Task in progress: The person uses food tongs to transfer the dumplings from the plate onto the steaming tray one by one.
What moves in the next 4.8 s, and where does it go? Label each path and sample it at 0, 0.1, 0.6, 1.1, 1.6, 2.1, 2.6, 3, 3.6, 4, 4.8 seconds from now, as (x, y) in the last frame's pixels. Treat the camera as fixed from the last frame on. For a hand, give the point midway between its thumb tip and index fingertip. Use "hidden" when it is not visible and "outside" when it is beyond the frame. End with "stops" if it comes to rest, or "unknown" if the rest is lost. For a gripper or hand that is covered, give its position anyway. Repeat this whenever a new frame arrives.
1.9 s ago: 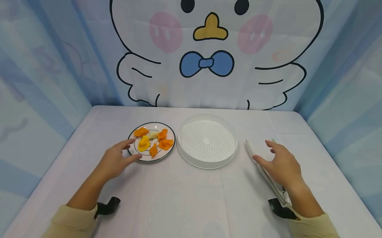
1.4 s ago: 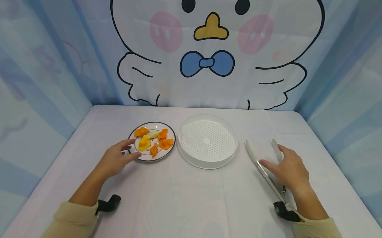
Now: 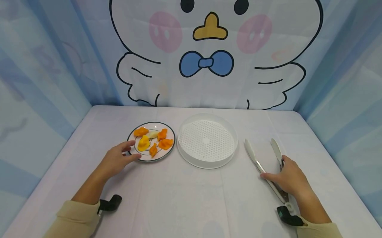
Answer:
white and steel food tongs: (271, 171) (271, 171) (271, 169) (270, 166) (269, 160) (268, 157) (268, 153) (267, 153) (265, 151) (262, 150) (256, 148)
left hand: (141, 148) (141, 148) (142, 149) (142, 149) (140, 149) (138, 148) (136, 147) stops
right hand: (272, 165) (272, 165) (273, 166) (271, 164) (270, 161) (268, 159) (269, 155) (268, 156) (267, 154) (264, 155) (258, 154)

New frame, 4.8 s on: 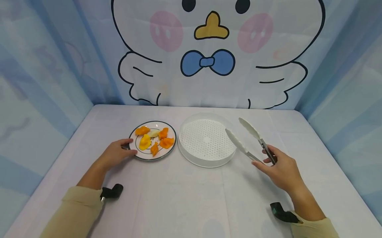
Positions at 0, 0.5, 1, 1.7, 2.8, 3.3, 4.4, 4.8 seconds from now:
white and steel food tongs: (257, 147) (251, 149) (239, 147) (210, 146) (187, 155) (180, 159) (172, 161) (172, 162)
right hand: (259, 153) (256, 155) (244, 153) (218, 152) (196, 162) (189, 166) (182, 171) (182, 172)

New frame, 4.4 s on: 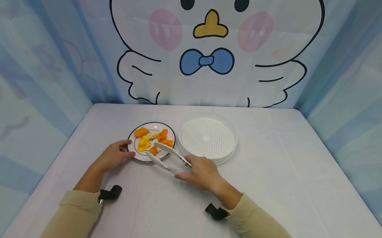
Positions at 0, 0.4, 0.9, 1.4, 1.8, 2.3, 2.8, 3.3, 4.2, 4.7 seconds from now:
white and steel food tongs: (172, 160) (171, 161) (171, 161) (173, 159) (173, 157) (184, 149) (204, 139) (210, 138) (207, 138) (200, 141)
orange dumpling: (153, 151) (153, 151) (154, 150) (151, 147) (151, 145) (158, 134) (180, 121) (188, 122) (189, 130) (190, 131)
right hand: (181, 170) (181, 171) (181, 171) (181, 168) (182, 166) (191, 157) (210, 147) (215, 144) (214, 145) (207, 148)

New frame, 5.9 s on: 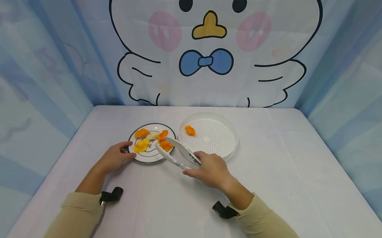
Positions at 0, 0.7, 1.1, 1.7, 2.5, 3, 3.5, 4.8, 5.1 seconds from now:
white and steel food tongs: (181, 155) (178, 156) (176, 155) (173, 158) (175, 157) (180, 151) (201, 136) (208, 133) (208, 133)
orange dumpling: (166, 145) (166, 145) (166, 145) (162, 147) (160, 147) (160, 139) (182, 123) (195, 122) (195, 123)
right hand: (190, 163) (188, 166) (184, 166) (181, 169) (184, 166) (187, 159) (206, 144) (214, 139) (213, 140)

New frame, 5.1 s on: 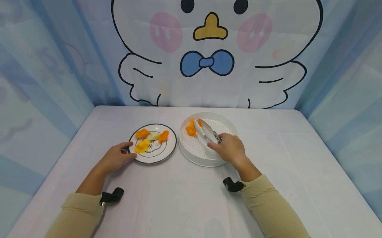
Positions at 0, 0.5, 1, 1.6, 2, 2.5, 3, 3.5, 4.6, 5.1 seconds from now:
white and steel food tongs: (209, 134) (209, 133) (209, 132) (201, 135) (191, 143) (184, 150) (179, 155) stops
right hand: (214, 140) (214, 141) (214, 140) (207, 142) (198, 148) (192, 155) (189, 161) (188, 164) stops

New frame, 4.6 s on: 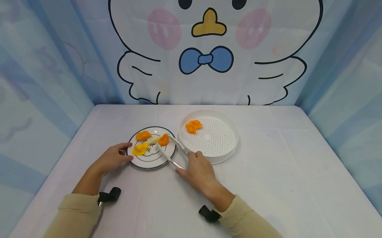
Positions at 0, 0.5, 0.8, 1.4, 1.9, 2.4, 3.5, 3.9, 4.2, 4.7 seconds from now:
white and steel food tongs: (176, 154) (178, 153) (178, 155) (170, 152) (171, 145) (169, 145) (173, 142) (179, 138) (194, 133) (218, 127)
orange dumpling: (164, 140) (166, 138) (161, 134) (161, 133) (161, 133) (161, 133) (158, 131) (162, 125) (176, 120) (200, 114)
right hand: (185, 163) (186, 161) (187, 163) (180, 160) (179, 154) (177, 155) (179, 151) (185, 147) (199, 142) (221, 134)

